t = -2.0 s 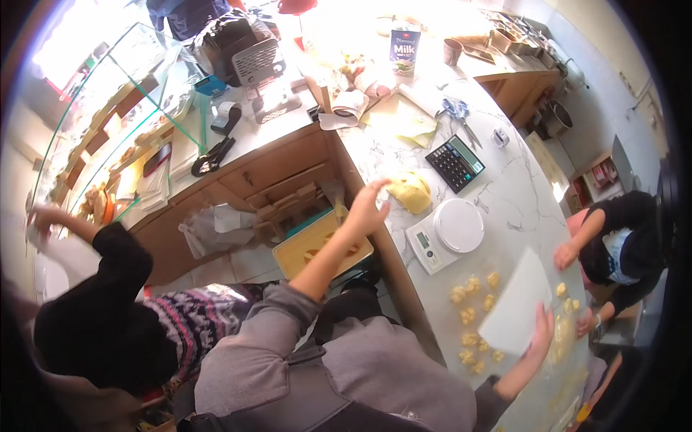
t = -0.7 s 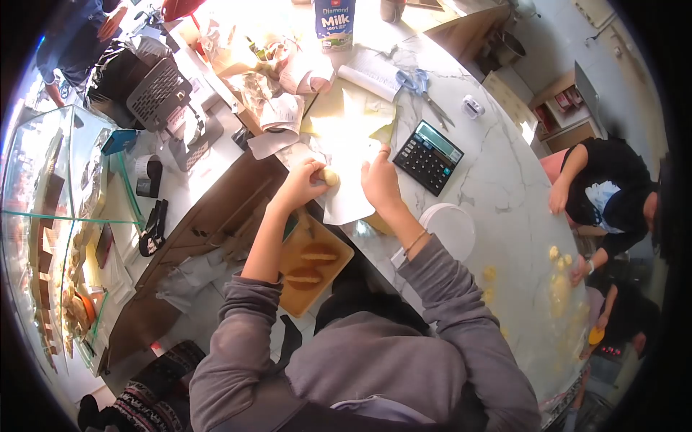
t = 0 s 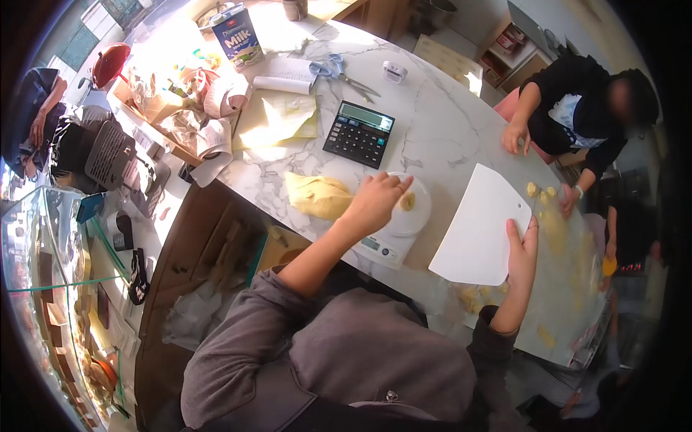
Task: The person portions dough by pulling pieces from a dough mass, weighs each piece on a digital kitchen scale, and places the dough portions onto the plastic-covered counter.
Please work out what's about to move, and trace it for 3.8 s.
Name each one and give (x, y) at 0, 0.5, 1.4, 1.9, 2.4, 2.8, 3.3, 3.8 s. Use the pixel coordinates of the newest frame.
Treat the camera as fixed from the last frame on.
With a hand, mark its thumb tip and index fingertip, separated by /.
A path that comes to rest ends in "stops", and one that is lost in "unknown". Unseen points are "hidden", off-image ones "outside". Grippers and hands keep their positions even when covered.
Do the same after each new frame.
white plastic dough scraper: (481, 229) (499, 237) (442, 214) (312, 220) (334, 194) (450, 212) (499, 251) (483, 251)
left hand: (384, 197)/(406, 175) (288, 203)/(297, 180) (303, 209)/(298, 198) (287, 212)/(283, 211) (288, 211)/(282, 197) (303, 204)/(302, 199) (409, 199)/(408, 194) (344, 196)/(346, 179)
right hand: (512, 220)/(520, 205) (532, 238)/(537, 226) (467, 211)/(481, 185) (312, 208)/(315, 177) (343, 179)/(356, 144) (478, 205)/(491, 179) (530, 254)/(541, 237) (511, 252)/(523, 233)

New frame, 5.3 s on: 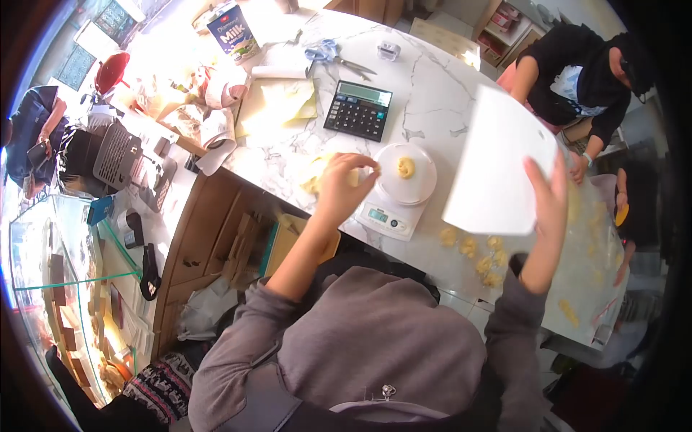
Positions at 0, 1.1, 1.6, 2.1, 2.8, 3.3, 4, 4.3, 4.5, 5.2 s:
white plastic dough scraper: (500, 164) (512, 236) (512, 248) (377, 182) (553, 222) (526, 354) (566, 326) (557, 333) (550, 333) (489, 234)
small yellow dough piece: (405, 167) (405, 167) (405, 167) (405, 167) (405, 167) (398, 164) (529, 300) (520, 290) (514, 283) hidden
left hand: (376, 173)/(374, 165) (302, 180)/(297, 171) (296, 184)/(293, 179) (300, 195)/(297, 191) (393, 185)/(395, 162) (398, 168)/(403, 157) (524, 304)/(530, 293) (514, 289)/(522, 279) (513, 316)/(521, 305) (295, 198)/(287, 156)
right hand: (529, 160)/(538, 136) (539, 238)/(547, 222) (538, 250)/(547, 233) (381, 170)/(392, 128) (582, 237)/(588, 213) (542, 335)/(537, 319) (574, 305)/(564, 286) (567, 308)/(552, 291) (553, 313)/(546, 295) (517, 225)/(514, 209)

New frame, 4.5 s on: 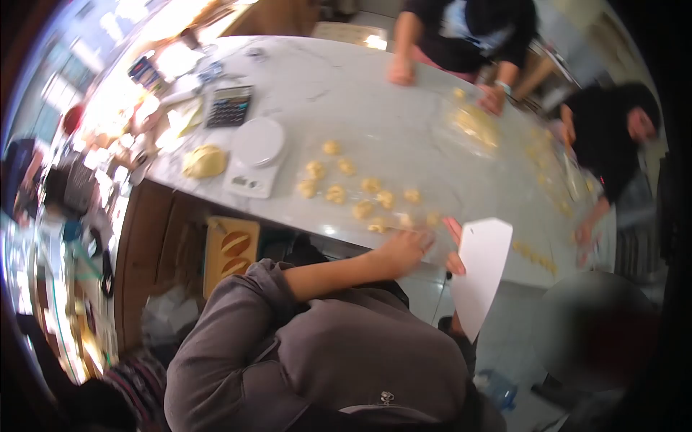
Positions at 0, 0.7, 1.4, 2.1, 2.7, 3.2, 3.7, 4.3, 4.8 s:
white plastic dough scraper: (481, 272) (311, 158) (181, 160) (183, 149) (312, 119) (333, 131) (323, 140) (310, 137) (292, 128)
small yellow dough piece: hidden hidden hidden (175, 163) (252, 133) stops
left hand: (419, 261)/(427, 245) (183, 182)/(175, 152) (181, 180)/(175, 154) (176, 171)/(173, 162) (242, 136)/(252, 130) (181, 142)/(175, 135) (177, 157)/(181, 154) (176, 160)/(182, 155) (179, 166)/(180, 160)
right hand: (472, 244)/(456, 226) (327, 136)/(332, 127) (179, 148)/(186, 128) (181, 131)/(187, 113) (327, 91)/(344, 77) (355, 106)/(372, 96) (341, 117)/(360, 107) (328, 116)/(346, 103) (306, 106)/(325, 95)

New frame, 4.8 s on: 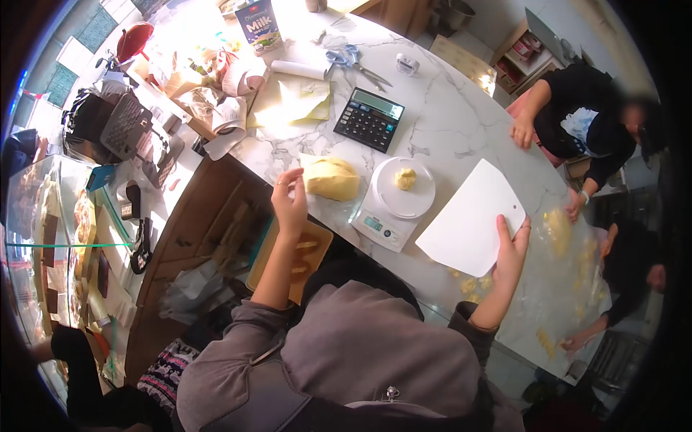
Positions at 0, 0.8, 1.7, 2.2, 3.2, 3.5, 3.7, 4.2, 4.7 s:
white plastic dough scraper: (472, 219) (431, 185) (488, 194) (521, 256) (530, 276) (524, 277) (516, 259) (468, 201) (445, 182)
left hand: (300, 177)/(303, 168) (400, 175)/(400, 170) (323, 181)/(322, 178) (324, 200)/(321, 187) (331, 199)/(330, 189) (340, 194)/(343, 184) (380, 194)/(384, 180) (395, 187)/(396, 176) (399, 177)/(401, 171)
right hand: (503, 217)/(513, 205) (452, 174)/(469, 164) (518, 204)/(529, 198) (545, 268)/(549, 261) (549, 292)/(555, 283) (545, 291)/(550, 281) (540, 274)/(545, 264) (491, 208)/(511, 197) (462, 182)/(486, 174)

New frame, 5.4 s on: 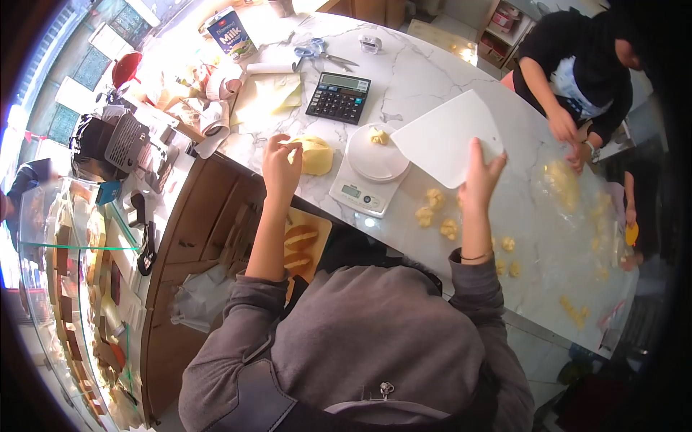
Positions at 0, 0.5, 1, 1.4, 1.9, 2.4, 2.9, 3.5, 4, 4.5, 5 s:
white plastic dough scraper: (449, 138) (512, 165) (555, 206) (573, 268) (540, 336) (503, 295) (505, 296) (479, 292) (300, 150) (286, 150) (279, 138)
small yellow dough piece: (378, 137) (378, 137) (378, 137) (378, 137) (384, 143) (387, 255) (430, 246) stops
left hand: (298, 148)/(299, 146) (301, 156)/(300, 144) (306, 155)/(305, 144) (313, 140)/(314, 132) (381, 156)/(385, 137) (390, 263)/(400, 250) (430, 258)/(432, 232) (339, 222)/(340, 216) (274, 139)/(281, 128) (278, 164)/(271, 136) (280, 166)/(273, 148)
right hand: (476, 140)/(495, 143) (543, 174)/(552, 168) (575, 221)/(570, 210) (585, 286)/(580, 273) (545, 324)/(531, 301) (508, 278)/(476, 259) (507, 279)/(474, 262) (489, 282)/(483, 273) (299, 124)/(312, 102) (285, 132)/(294, 108) (283, 116)/(295, 96)

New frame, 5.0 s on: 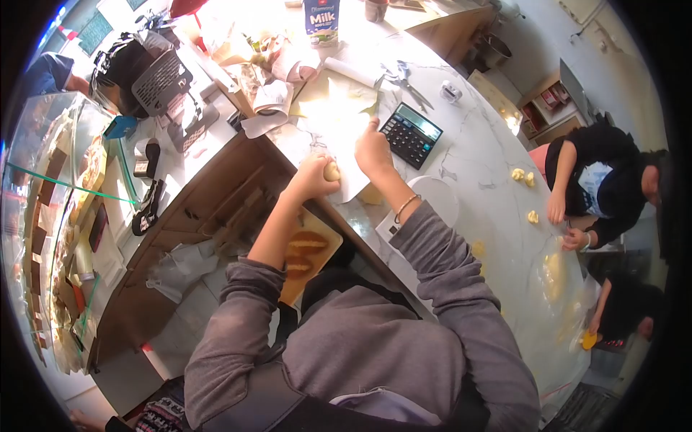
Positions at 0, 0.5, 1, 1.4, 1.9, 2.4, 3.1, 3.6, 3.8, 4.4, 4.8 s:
white plastic dough scraper: (348, 157) (516, 206) (522, 267) (518, 267) (512, 268) (513, 268) (482, 230) (459, 206) (463, 205) (471, 213) (510, 240)
small yellow dough piece: (332, 172) (423, 185) (436, 197) stops
left hand: (337, 184)/(334, 161) (423, 196)/(436, 173) (378, 168)/(387, 151) (336, 155)/(339, 149) (335, 155)/(338, 151) (407, 132)/(414, 126) (441, 190)/(439, 185) (436, 194)/(434, 190) (438, 196)/(434, 191) (395, 190)/(396, 180) (374, 180)/(374, 168)
right hand: (362, 137)/(379, 120) (547, 211)/(552, 202) (547, 275)/(550, 268) (545, 276)/(549, 269) (538, 276)/(543, 269) (536, 276)/(541, 270) (504, 236)/(512, 232) (478, 210)/(492, 213) (480, 212)/(494, 218) (491, 222)/(497, 229) (529, 251)/(535, 252)

